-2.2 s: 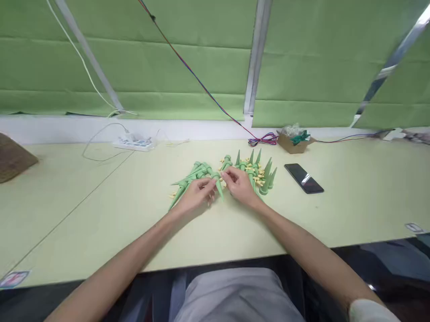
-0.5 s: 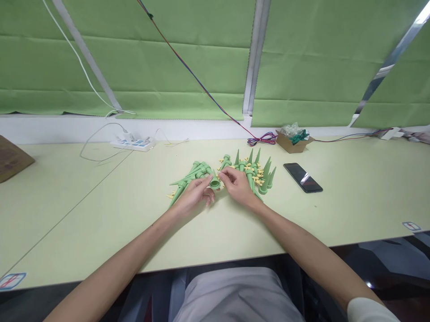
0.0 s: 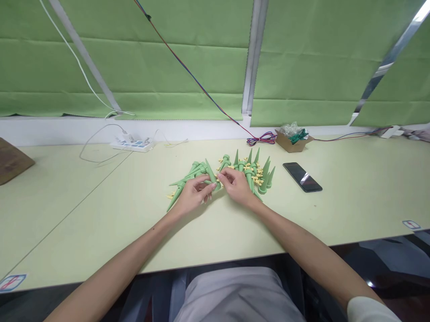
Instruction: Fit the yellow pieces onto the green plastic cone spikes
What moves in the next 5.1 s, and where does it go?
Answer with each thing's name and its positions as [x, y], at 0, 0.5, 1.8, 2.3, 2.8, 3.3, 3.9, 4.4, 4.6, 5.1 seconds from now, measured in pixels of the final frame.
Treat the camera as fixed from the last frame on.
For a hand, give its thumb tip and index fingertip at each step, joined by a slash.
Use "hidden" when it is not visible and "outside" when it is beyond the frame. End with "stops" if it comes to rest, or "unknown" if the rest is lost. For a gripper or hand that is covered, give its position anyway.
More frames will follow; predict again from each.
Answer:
green plastic cone spike: [212, 176] [216, 179] [213, 181] [213, 184] [213, 183] [215, 188] [213, 180] [214, 181] [218, 177] [216, 184]
left hand: [218, 186]/[213, 191] [215, 184]/[217, 185] [208, 169]/[209, 186] [214, 176]/[211, 199] [213, 179]/[216, 194] [216, 180]/[216, 191] [219, 186]/[208, 182] [219, 186]/[212, 183] [222, 188]/[215, 179] [217, 178]/[217, 192]

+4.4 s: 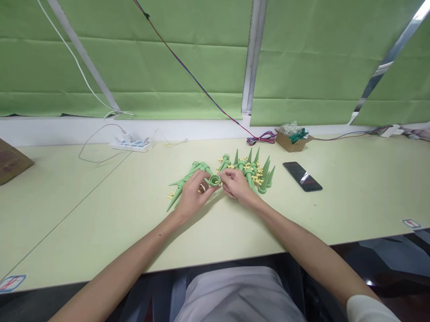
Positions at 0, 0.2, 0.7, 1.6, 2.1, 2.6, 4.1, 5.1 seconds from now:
left hand: [219, 185]/[212, 183] [222, 188]/[215, 179] [217, 177]/[217, 191] [216, 189]/[213, 193] [219, 184]/[212, 196] [216, 182]/[209, 196] [216, 180]/[216, 191] [217, 182]/[217, 194]
right hand: [215, 172]/[224, 182] [220, 166]/[225, 177] [217, 173]/[221, 181] [215, 177]/[223, 184] [216, 177]/[222, 185] [215, 177]/[220, 185] [211, 181]/[220, 186] [208, 187]/[220, 191]

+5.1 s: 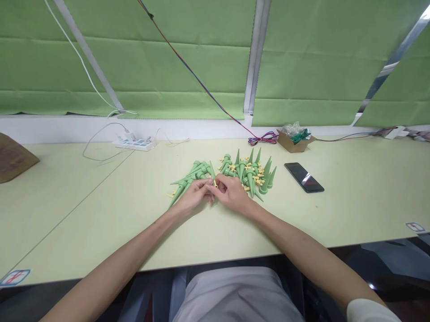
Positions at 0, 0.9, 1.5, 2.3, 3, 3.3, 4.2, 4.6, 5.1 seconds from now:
green plastic cone spike: [214, 176] [214, 177] [214, 177] [213, 177] [212, 189] [211, 194] stops
small yellow plastic piece: [216, 184] [215, 184] [215, 184] [215, 184] [217, 190] [216, 196] stops
left hand: [218, 182]/[217, 194] [216, 187]/[211, 193] [215, 179]/[214, 192] [215, 179]/[214, 193] [216, 186]/[213, 179] [212, 191]/[212, 185] [212, 181]/[210, 185] stops
right hand: [209, 187]/[221, 191] [206, 187]/[220, 190] [207, 187]/[220, 190] [208, 187]/[221, 191] [217, 174]/[228, 186] [218, 173]/[229, 185] [225, 178]/[221, 177] [225, 182]/[219, 182] [224, 183]/[221, 187]

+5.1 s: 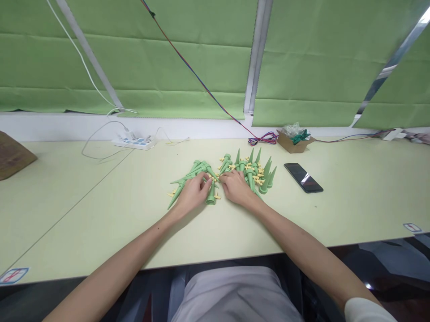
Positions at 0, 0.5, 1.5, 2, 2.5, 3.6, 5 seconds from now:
right hand: [224, 182]/[221, 186] [224, 182]/[217, 180] [223, 183]/[220, 185] [224, 183]/[221, 184] [224, 183]/[221, 185] [225, 183]/[221, 186] [217, 177]/[214, 180]

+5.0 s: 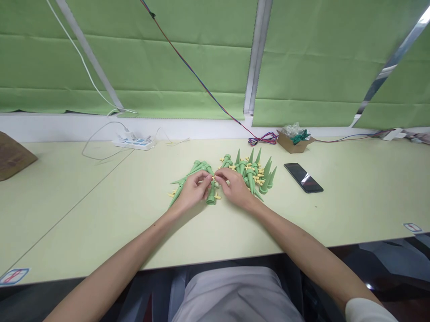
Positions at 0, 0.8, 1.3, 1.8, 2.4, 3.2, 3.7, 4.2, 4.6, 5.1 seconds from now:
green plastic cone spike: [211, 195] [213, 198] [211, 194] [207, 186] [207, 183] [207, 179] stops
small yellow plastic piece: [217, 197] [219, 198] [216, 193] [212, 181] stops
left hand: [215, 175]/[211, 184] [216, 190]/[218, 189] [210, 187]/[215, 190] [204, 178]/[209, 178] [209, 175]/[205, 165] [218, 176]/[215, 180] stops
right hand: [217, 177]/[214, 180] [222, 172]/[218, 177] [221, 174]/[218, 178] [221, 175]/[219, 181] [218, 176]/[216, 181] [218, 175]/[217, 181] [216, 177]/[215, 182] [215, 178]/[214, 183] [215, 177]/[219, 187] [215, 176]/[224, 187]

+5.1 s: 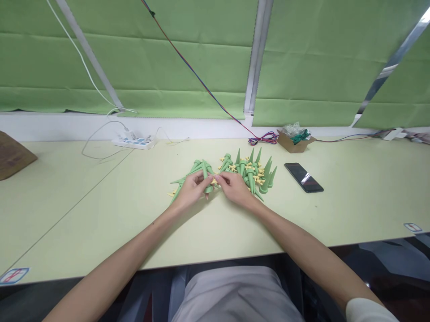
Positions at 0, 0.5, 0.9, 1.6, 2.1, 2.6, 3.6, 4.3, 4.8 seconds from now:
right hand: [215, 175]/[224, 187] [216, 175]/[224, 186] [216, 175]/[224, 186] [216, 175]/[223, 188] [216, 175]/[224, 189] [216, 176]/[222, 187] [216, 178]/[221, 188] [215, 175]/[222, 190] [215, 178]/[215, 182]

